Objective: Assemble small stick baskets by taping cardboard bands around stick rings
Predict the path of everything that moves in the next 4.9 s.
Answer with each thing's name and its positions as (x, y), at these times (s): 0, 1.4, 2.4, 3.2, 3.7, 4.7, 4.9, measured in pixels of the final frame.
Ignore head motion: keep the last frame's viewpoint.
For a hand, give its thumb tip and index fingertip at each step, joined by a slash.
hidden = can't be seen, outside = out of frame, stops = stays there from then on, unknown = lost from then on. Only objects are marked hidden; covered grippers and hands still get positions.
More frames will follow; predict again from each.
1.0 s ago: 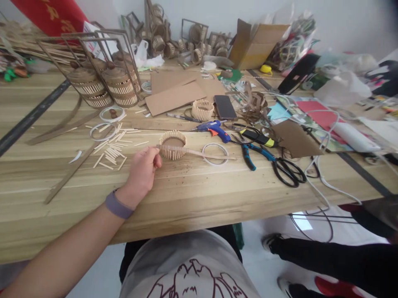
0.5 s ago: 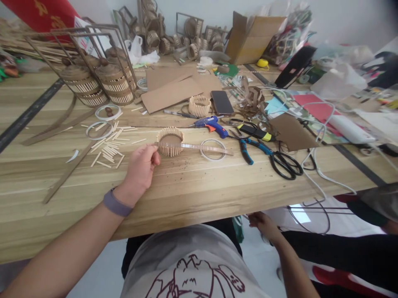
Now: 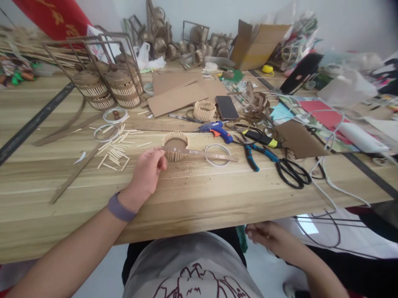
long cardboard strip: (199, 153) (213, 161) (198, 175) (192, 176) (193, 177) (173, 159) (172, 158)
left hand: (164, 153)/(162, 163) (152, 145)/(150, 142) (157, 139)/(165, 137) (156, 145)/(159, 132) stops
right hand: (247, 232)/(253, 241) (181, 146)/(181, 150) (190, 170)/(204, 178) (173, 160)/(188, 171) (172, 161)/(186, 171) (173, 160)/(183, 169) (174, 160)/(183, 168)

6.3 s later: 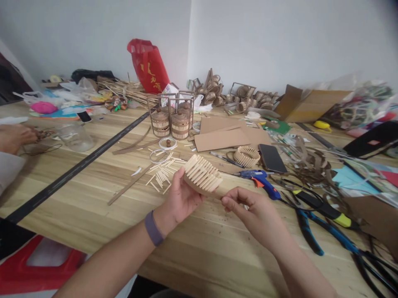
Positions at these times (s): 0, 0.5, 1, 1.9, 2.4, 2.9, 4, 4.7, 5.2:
round stick basket: (203, 175) (207, 179) (213, 182) (214, 181) (216, 179) (215, 179) (199, 167) (189, 158) (195, 166)
long cardboard strip: (211, 194) (215, 199) (211, 203) (211, 198) (209, 195) (208, 194) (213, 190) (214, 179) (213, 185)
left hand: (188, 164)/(204, 168) (191, 170)/(210, 175) (197, 173)/(211, 174) (194, 171)/(196, 174) (219, 199)/(204, 171) (220, 198)/(201, 164) (207, 185)/(187, 154) (189, 164)/(183, 159) (181, 163)/(192, 160)
right hand: (224, 197)/(229, 210) (224, 199)/(229, 211) (225, 197)/(229, 208) (223, 198)/(227, 207) (224, 197)/(227, 206) (222, 197)/(224, 205) (223, 201)/(222, 187) (241, 188)/(243, 191) (238, 189)/(237, 192)

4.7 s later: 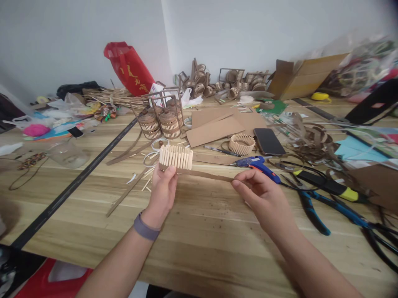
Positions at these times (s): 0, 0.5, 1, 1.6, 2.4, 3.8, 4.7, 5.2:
round stick basket: (176, 158) (184, 165) (192, 180) (189, 177) (205, 191) (207, 178) (188, 170) (188, 171)
long cardboard strip: (204, 175) (204, 181) (215, 191) (218, 192) (207, 219) (212, 196) (198, 187) (202, 187)
left hand: (175, 165)/(170, 160) (167, 165)/(182, 158) (166, 177)/(198, 177) (164, 176)/(196, 172) (182, 191)/(201, 186) (193, 186)/(194, 166) (192, 184)/(180, 159) (186, 181)/(188, 165)
right hand: (232, 180)/(236, 182) (229, 181)/(230, 184) (225, 186)/(226, 190) (232, 190)/(233, 193) (229, 186)/(231, 193) (225, 181)/(225, 187) (214, 201)/(209, 180) (218, 192)/(220, 190)

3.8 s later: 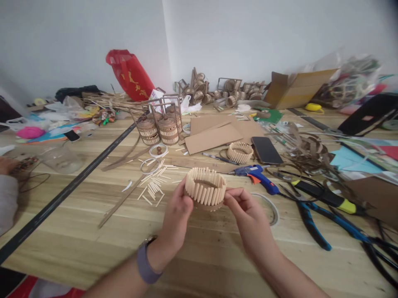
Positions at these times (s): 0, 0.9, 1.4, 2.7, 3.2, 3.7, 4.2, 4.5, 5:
round stick basket: (206, 188) (186, 179) (186, 180) (200, 192) (199, 192) (199, 193) (200, 190) (194, 184) (211, 189)
long cardboard strip: (210, 208) (197, 198) (200, 198) (201, 217) (202, 216) (202, 217) (203, 211) (195, 198) hidden
left hand: (191, 197)/(192, 175) (191, 195)/(178, 167) (184, 191)/(187, 174) (199, 216)/(204, 194) (192, 213)/(201, 191) (195, 213)/(208, 195) (189, 201)/(207, 190) (180, 187)/(204, 180) (215, 218)/(202, 177)
right hand: (224, 192)/(224, 198) (212, 214)/(207, 191) (217, 204)/(219, 202) (214, 203)/(219, 212) (215, 205)/(217, 208) (215, 204)/(215, 209) (216, 208)/(216, 214) (218, 204)/(217, 208) (228, 190)/(224, 183)

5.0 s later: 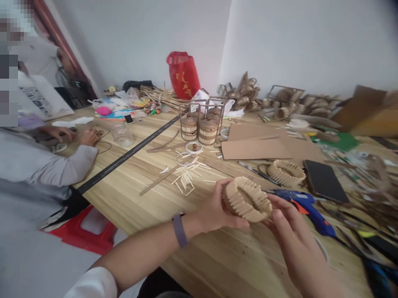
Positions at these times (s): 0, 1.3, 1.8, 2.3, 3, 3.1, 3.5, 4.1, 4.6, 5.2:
round stick basket: (248, 199) (237, 182) (238, 184) (238, 182) (234, 173) (233, 171) (229, 171) stops
round stick basket: (286, 173) (286, 173) (286, 173) (286, 173) (286, 173) (286, 173) (286, 173) (283, 171) (256, 206) (249, 212)
left hand: (253, 228)/(239, 184) (227, 196)/(226, 183) (224, 193)/(226, 183) (233, 201)/(239, 193) (226, 184)/(231, 189) (225, 181)/(229, 186) (233, 202)/(241, 192) (244, 230)/(239, 231) (249, 220)/(255, 200) (252, 229)/(254, 229)

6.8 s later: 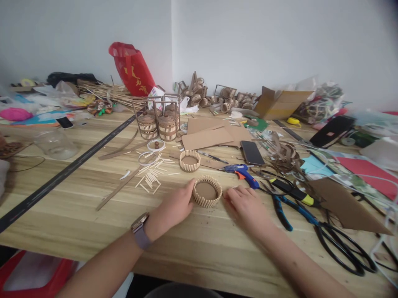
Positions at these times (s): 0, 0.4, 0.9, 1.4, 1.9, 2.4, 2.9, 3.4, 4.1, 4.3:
round stick basket: (207, 191) (206, 190) (205, 189) (204, 188) (207, 183) stops
curved cardboard strip: (224, 194) (213, 204) (209, 205) (213, 201) (223, 166) (238, 217) (239, 218) (266, 218) stops
white tape roll: (242, 199) (242, 199) (242, 199) (242, 199) (242, 199) (242, 199) (242, 199) (233, 191) (230, 201) (232, 199)
left hand: (187, 201)/(194, 177) (195, 205)/(204, 195) (203, 205)/(196, 201) (206, 202)/(197, 193) (206, 200)/(210, 184) (215, 215)/(216, 213) (207, 211)/(205, 218) (207, 213)/(208, 218) (216, 212)/(216, 212) (214, 213)/(213, 217)
right hand: (226, 196)/(227, 199) (219, 205)/(215, 207) (215, 206)/(211, 207) (218, 201)/(215, 203) (234, 197)/(227, 198) (269, 220)/(269, 228) (263, 204)/(259, 203) (232, 200)/(232, 201) (222, 213)/(220, 212) (223, 212)/(220, 206)

